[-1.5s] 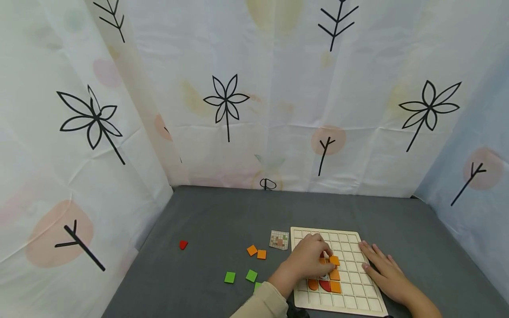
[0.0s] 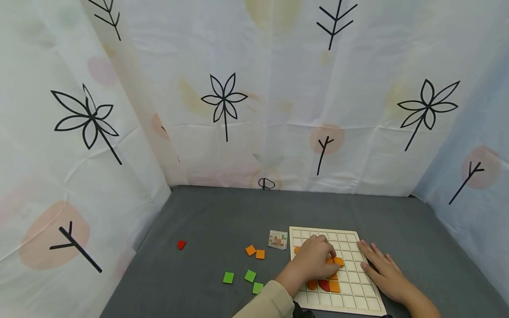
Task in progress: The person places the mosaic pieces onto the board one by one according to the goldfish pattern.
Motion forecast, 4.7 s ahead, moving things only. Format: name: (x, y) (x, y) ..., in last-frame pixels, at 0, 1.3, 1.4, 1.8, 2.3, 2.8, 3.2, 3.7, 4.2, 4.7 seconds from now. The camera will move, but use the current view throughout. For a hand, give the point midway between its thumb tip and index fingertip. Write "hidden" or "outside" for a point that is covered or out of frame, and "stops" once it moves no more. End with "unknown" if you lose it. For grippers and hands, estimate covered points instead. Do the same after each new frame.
orange square tile: (251, 250) (251, 250) (251, 250) (251, 250) (251, 250) (251, 250) (251, 250) (251, 247) (250, 246) (255, 240)
left hand: (338, 264) (338, 266) (336, 265) (332, 265) (300, 252) (252, 245) (250, 251) (249, 252) (248, 250) (253, 245)

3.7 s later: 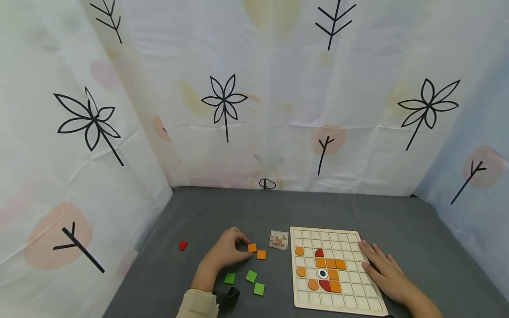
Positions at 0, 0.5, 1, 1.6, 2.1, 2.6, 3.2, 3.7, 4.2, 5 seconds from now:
orange square tile: (252, 247) (252, 246) (256, 240) (296, 249) (338, 262) (345, 274) stops
left hand: (250, 252) (249, 251) (254, 245) (294, 254) (336, 267) (343, 276) (342, 276) (342, 275) (315, 267) (260, 256)

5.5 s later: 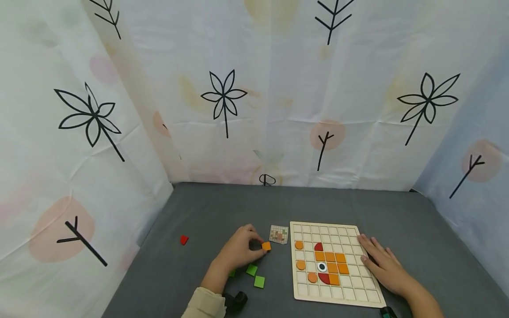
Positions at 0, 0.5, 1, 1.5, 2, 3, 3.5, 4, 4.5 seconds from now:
orange square tile: (266, 246) (313, 252) (347, 279) stops
left hand: (265, 250) (311, 256) (346, 283) (345, 285) (346, 284) (340, 279) (292, 253) (258, 260) (253, 269)

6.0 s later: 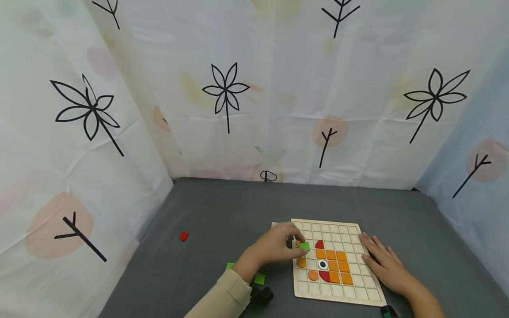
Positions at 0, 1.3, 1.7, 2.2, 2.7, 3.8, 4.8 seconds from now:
green square tile: (305, 246) (348, 237) stops
green square tile: (230, 266) (230, 266) (230, 266) (230, 266) (230, 266) hidden (245, 267)
left hand: (306, 251) (350, 240) (349, 240) (349, 239) (346, 239) (254, 256) (248, 272)

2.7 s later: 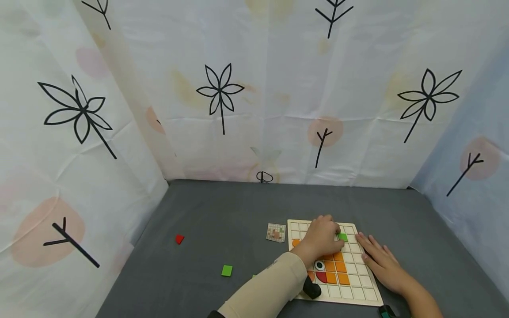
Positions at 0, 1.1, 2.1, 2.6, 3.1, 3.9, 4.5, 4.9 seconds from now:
green square tile: (227, 270) hidden (241, 269) (305, 255) (344, 250) stops
left hand: (343, 239) (250, 258) (245, 274) (310, 260) (351, 253) (346, 250) (344, 251) (319, 241)

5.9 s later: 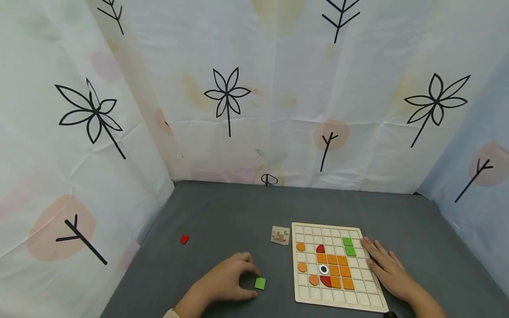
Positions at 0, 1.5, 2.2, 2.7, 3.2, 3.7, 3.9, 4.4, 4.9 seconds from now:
green square tile: (260, 283) (348, 254) (364, 254) stops
left hand: (259, 289) (348, 257) (366, 258) (362, 255) (360, 255) (342, 250) (318, 239) (243, 225) (194, 226)

